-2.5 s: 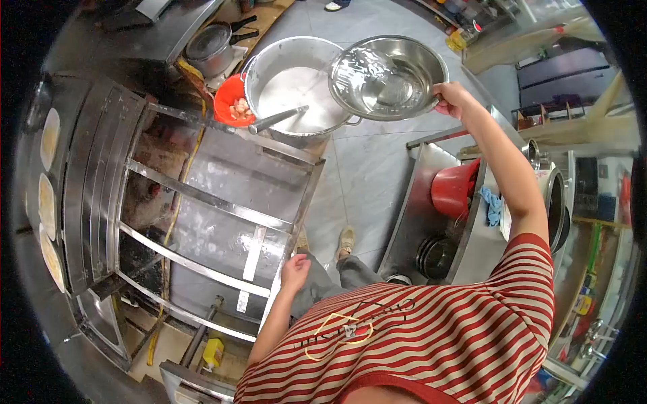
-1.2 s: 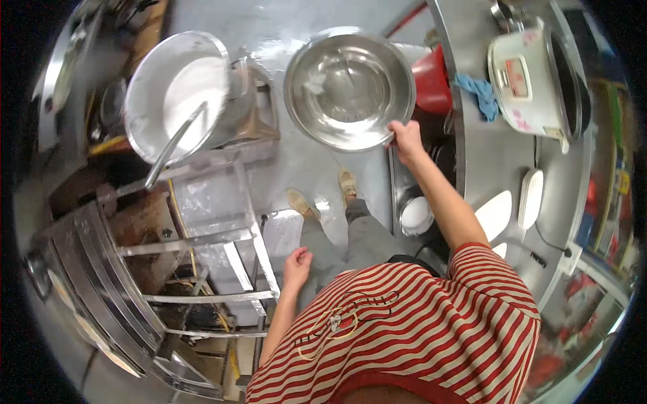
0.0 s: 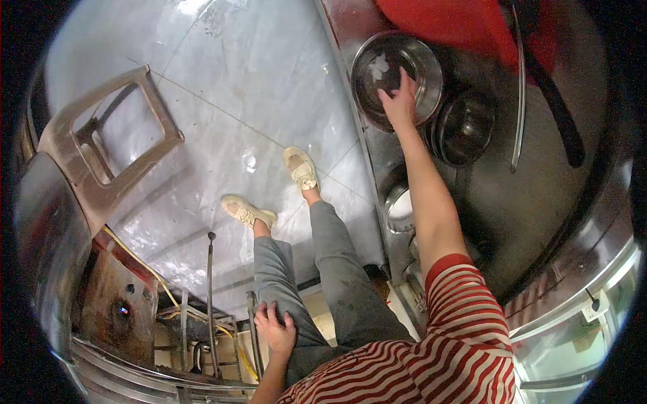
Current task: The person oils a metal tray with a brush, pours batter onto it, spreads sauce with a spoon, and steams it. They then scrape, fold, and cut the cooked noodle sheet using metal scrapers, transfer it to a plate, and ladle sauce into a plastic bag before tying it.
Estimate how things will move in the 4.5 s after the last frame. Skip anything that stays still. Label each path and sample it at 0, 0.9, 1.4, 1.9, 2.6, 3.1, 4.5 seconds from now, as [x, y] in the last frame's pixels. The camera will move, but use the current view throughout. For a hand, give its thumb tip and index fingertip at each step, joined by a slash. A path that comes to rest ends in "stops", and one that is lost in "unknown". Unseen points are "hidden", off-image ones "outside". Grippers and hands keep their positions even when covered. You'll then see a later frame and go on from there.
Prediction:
small white scrap: [378, 67] [398, 86] outside hidden hidden hidden hidden
left hand: [285, 316]/[274, 305] [280, 319]/[268, 308] [267, 403]/[257, 391] outside outside outside outside
right hand: [381, 89]/[405, 69] [398, 80]/[397, 79] [154, 403]/[147, 400] unknown

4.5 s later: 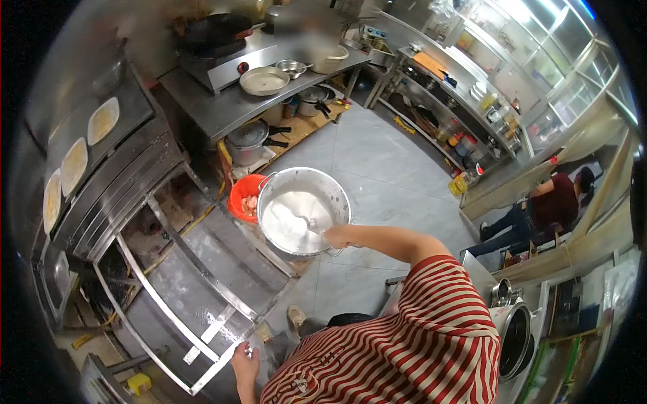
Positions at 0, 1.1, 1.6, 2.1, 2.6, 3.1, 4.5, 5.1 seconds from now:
long metal ladle: [318, 230] hidden hidden [285, 241] stops
narrow metal scraper: hidden hidden outside [122, 246] [119, 213] [172, 296] outside hidden
large square metal tray: hidden hidden hidden hidden [128, 209] [138, 251] [171, 291] [171, 291]
left hand: [256, 350]/[247, 343] outside outside/[185, 400] [170, 367]/[167, 362] [188, 397]/outside unknown
right hand: [341, 244]/[340, 242] [309, 233]/[309, 227] [177, 384]/[179, 378] [124, 236]/[130, 242] [129, 217]/[136, 216] [197, 296]/[204, 291] outside outside/[112, 396]

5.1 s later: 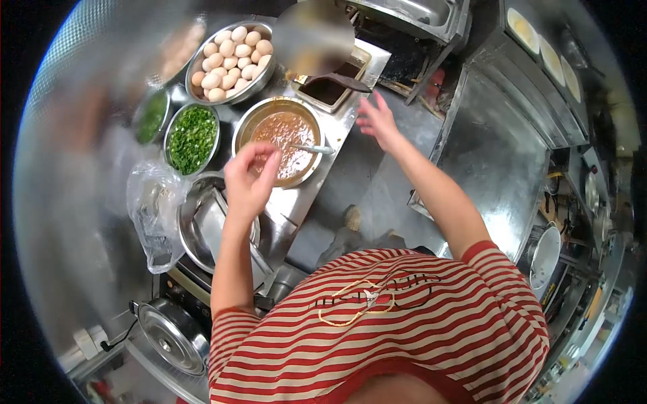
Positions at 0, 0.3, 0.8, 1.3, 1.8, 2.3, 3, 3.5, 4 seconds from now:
dark-handled oil brush: [332, 78] [333, 58] [333, 63] [371, 72] [531, 229] [551, 153] [540, 160] [511, 164] [452, 201]
left hand: [276, 155]/[274, 151] [302, 90]/[287, 80] [335, 104]/[298, 65] [338, 106]/[302, 65] [390, 136]/[383, 122] [390, 240]/[386, 241] [380, 245]/[376, 250] [387, 225]/[384, 227] [346, 220]/[344, 221]
right hand: [361, 101]/[375, 95] [363, 47]/[359, 49] [327, 37]/[335, 37] [390, 68]/[392, 67] [535, 236]/[535, 233] [552, 146]/[552, 145] [548, 157]/[547, 160] [525, 160]/[522, 164] [467, 218]/[464, 214]

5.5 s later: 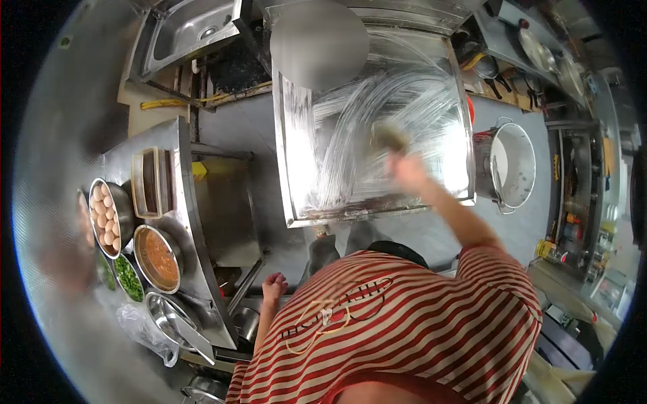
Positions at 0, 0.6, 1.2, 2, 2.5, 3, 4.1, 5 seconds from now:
long metal ladle: [499, 180] [499, 180] [499, 180] [507, 182] [512, 179] [525, 194] [503, 186] [505, 197]
large square metal tray: [374, 126] [374, 126] [374, 126] [374, 126] [374, 126] [374, 126] [372, 136] [346, 149]
dark-handled oil brush: [390, 140] [139, 185] stops
left hand: [282, 275]/[282, 273] [253, 294]/[254, 292] [267, 283]/[267, 285] [334, 248]/[333, 252] [325, 255]/[322, 257] [273, 233]/[276, 239] [283, 189]/[279, 187] [235, 199]/[254, 196]
right hand: [397, 170]/[397, 164] [136, 183]/[137, 180] [486, 145]/[488, 144] [519, 192]/[517, 193] [524, 202]/[519, 207] [535, 231]/[531, 231] [511, 199]/[508, 202] [471, 149]/[460, 163]

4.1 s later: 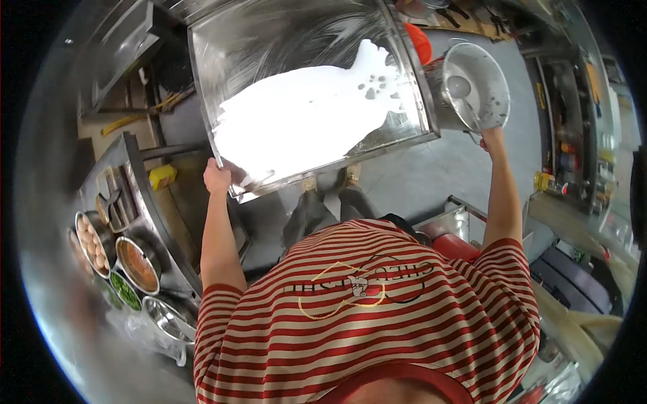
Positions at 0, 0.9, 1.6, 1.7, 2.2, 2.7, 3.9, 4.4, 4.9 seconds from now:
large square metal tray: [308, 91] [285, 111] [288, 113] [288, 116] [301, 98] [290, 81] [287, 30] [307, 92] [296, 88]
left hand: [223, 168]/[218, 167] [175, 190]/[196, 182] [126, 173]/[155, 174] [129, 173]/[165, 179] [156, 179]/[186, 177] [161, 183]/[184, 176] [148, 142]/[164, 135] [200, 160]/[215, 168] [177, 243]/[178, 241]
right hand: [482, 126]/[480, 130] [416, 77]/[410, 95] [434, 45]/[412, 58] [441, 42]/[421, 70] [473, 83]/[449, 95] [457, 84]/[447, 100] [472, 61]/[456, 72] [438, 100]/[432, 117] [381, 81]/[389, 69]

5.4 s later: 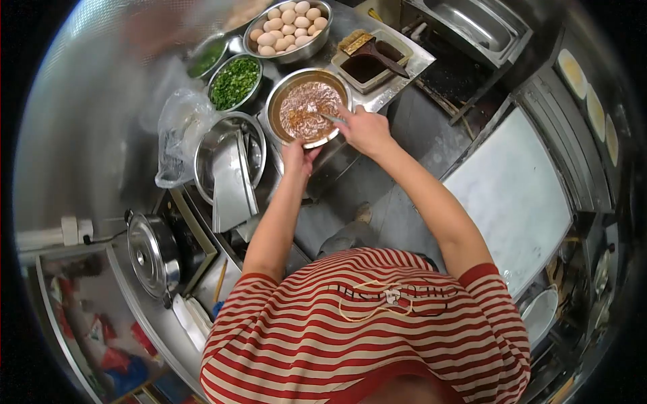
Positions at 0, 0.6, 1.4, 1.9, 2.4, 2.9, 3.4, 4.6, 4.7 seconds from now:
steel bowl of brown sauce: [308, 108] [441, 166] [461, 183] [437, 174] [421, 173] [427, 178] [404, 165] [315, 98] [315, 98]
metal spoon: [330, 117] [455, 202] [494, 264] [512, 269] [508, 292] [501, 272] [485, 201] [337, 109] [337, 109]
left hand: [305, 138]/[300, 126] [403, 176]/[408, 157] [436, 190]/[441, 170] [412, 186]/[415, 167] [394, 193]/[399, 173] [406, 198]/[409, 178] [382, 189]/[381, 171] [194, 141]/[195, 140] [195, 140]/[194, 136]
right hand: [339, 124]/[344, 112] [471, 214]/[467, 214] [494, 282]/[490, 280] [507, 282]/[503, 279] [499, 304]/[498, 301] [500, 285]/[495, 284] [505, 234]/[498, 235] [406, 149]/[405, 149] [406, 147]/[406, 147]

